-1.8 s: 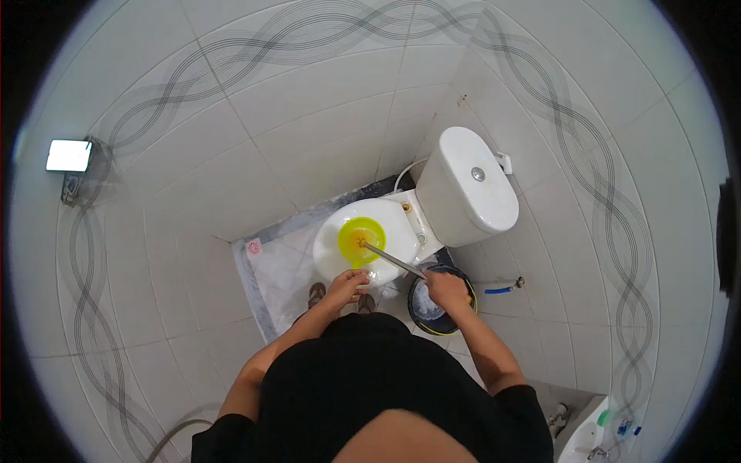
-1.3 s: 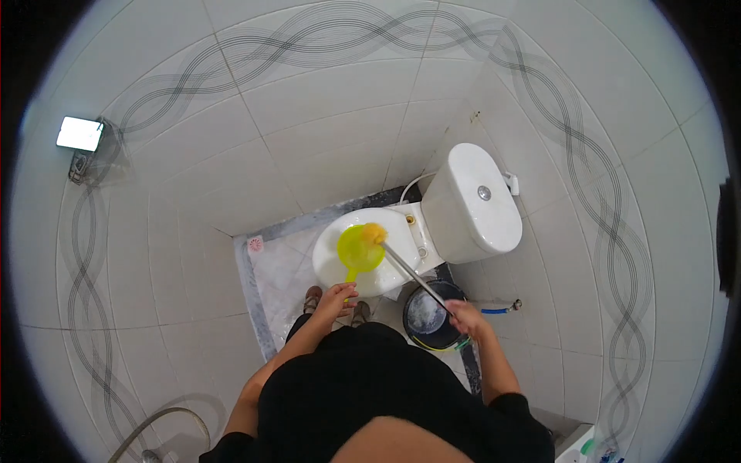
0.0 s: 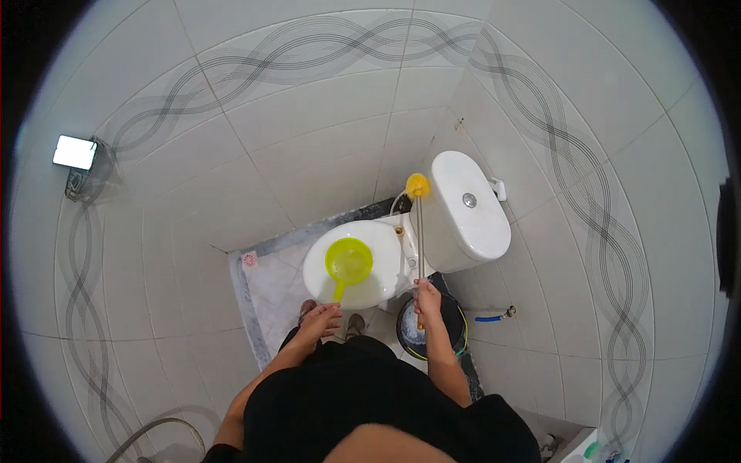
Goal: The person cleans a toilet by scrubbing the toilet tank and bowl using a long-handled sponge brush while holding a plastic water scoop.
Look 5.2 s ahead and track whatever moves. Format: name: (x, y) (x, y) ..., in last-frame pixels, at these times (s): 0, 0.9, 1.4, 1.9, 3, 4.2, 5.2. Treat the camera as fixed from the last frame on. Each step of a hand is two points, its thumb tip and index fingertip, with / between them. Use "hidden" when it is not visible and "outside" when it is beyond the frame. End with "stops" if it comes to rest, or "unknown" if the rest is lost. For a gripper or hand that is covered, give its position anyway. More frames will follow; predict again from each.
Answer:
long-handled yellow sponge brush: (420, 241) (425, 290) (418, 258) (424, 248) (421, 237) (429, 268) (417, 238)
left hand: (336, 306)/(339, 307) (345, 300)/(348, 300) (344, 308)/(345, 303) (353, 315)/(354, 311) (351, 321)/(352, 316) (352, 313)/(353, 309) (341, 318)/(341, 312)
right hand: (419, 279)/(414, 285) (430, 308)/(426, 312) (419, 289)/(416, 297) (424, 287)/(421, 295) (422, 274)/(416, 281) (434, 304)/(429, 309) (421, 263)/(416, 270)

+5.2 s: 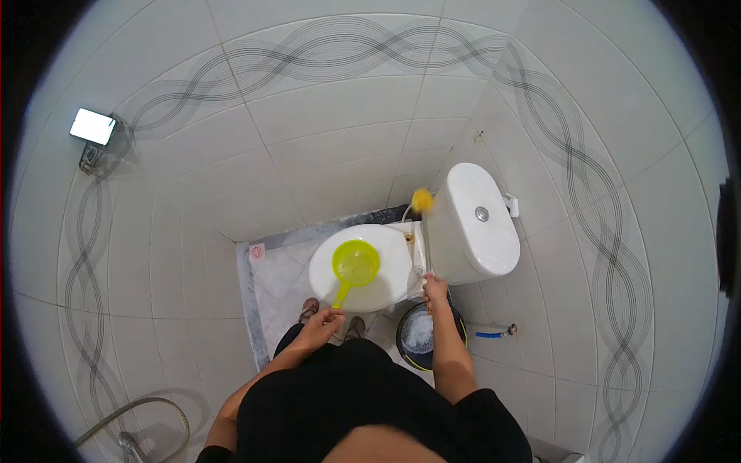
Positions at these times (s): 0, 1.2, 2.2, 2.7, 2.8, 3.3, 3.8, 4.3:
long-handled yellow sponge brush: (426, 247) (436, 249) (434, 292) (393, 288) (388, 283) (458, 281) (435, 295) (432, 278)
right hand: (428, 273)/(422, 279) (435, 289)/(429, 298) (437, 321)/(438, 323) (409, 296)/(410, 297) (401, 291)/(404, 292) (468, 333)/(469, 329) (441, 324)/(445, 325) (437, 310)/(438, 312)

